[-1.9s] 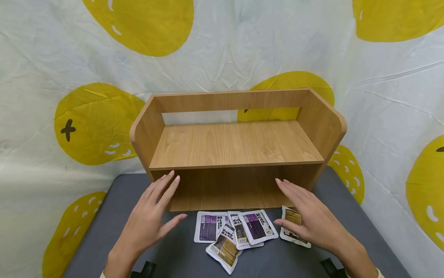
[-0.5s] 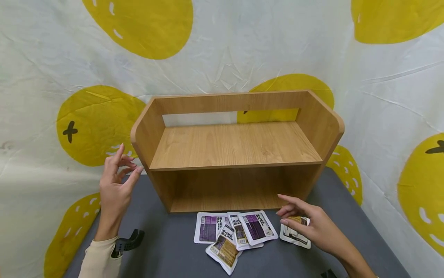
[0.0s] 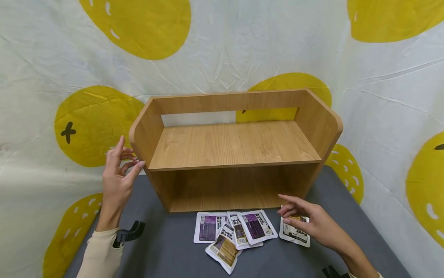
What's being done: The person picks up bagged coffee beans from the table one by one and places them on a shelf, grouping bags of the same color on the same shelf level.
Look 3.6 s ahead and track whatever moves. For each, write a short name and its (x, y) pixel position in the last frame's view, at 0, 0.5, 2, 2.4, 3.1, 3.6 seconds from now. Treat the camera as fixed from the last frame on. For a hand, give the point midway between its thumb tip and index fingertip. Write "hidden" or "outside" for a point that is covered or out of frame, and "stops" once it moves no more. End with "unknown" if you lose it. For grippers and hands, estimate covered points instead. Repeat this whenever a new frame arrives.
right hand: (286, 210) (290, 208) (302, 219) stops

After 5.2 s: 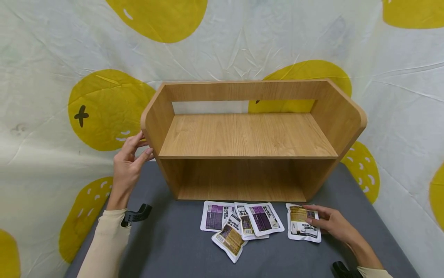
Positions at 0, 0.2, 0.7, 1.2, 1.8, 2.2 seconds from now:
yellow and white coffee bag: (303, 222) (304, 222) (303, 216) (296, 204) (289, 192) (285, 188)
right hand: (310, 215) (311, 215) (312, 206) (306, 195) (300, 182) (298, 179)

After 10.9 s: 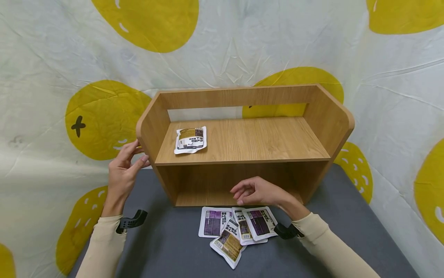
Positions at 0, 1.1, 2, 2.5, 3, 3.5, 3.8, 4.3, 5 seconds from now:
yellow and white coffee bag: (246, 228) (246, 228) (246, 228) (246, 228) (247, 227) (245, 226) (246, 226) (245, 225) (242, 214)
purple and white coffee bag: (262, 223) (264, 226) (279, 237) (283, 242) (280, 240) stops
right hand: (239, 199) (246, 212) (260, 219) (261, 221) (253, 220) (252, 222) (251, 222) (251, 223) (249, 210)

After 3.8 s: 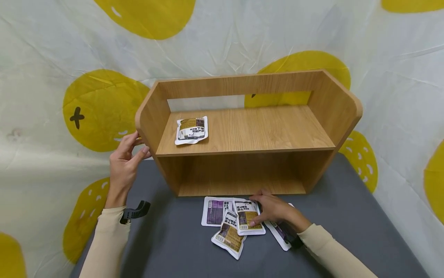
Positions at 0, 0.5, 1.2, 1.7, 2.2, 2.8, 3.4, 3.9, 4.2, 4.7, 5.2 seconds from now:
yellow and white coffee bag: (248, 218) (248, 217) (245, 207) stops
right hand: (254, 213) (253, 213) (251, 201) (250, 195) (249, 199) (250, 203) (252, 202) (252, 203) (251, 204) (251, 200) (254, 196)

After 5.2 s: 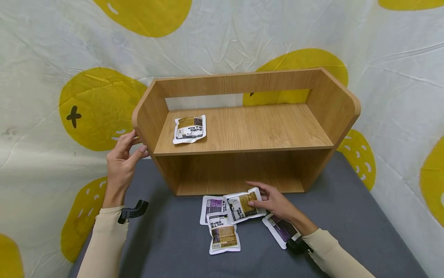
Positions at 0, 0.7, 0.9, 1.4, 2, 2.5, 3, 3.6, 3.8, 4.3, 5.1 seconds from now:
yellow and white coffee bag: (245, 205) (246, 214) (249, 218) (248, 220) (249, 212) (248, 211) (248, 209) (249, 207) (249, 206) (248, 204) (246, 200)
right hand: (252, 194) (252, 198) (253, 204) (253, 210) (254, 200) (257, 204) (255, 203) (254, 201) (254, 199) (253, 197) (252, 192)

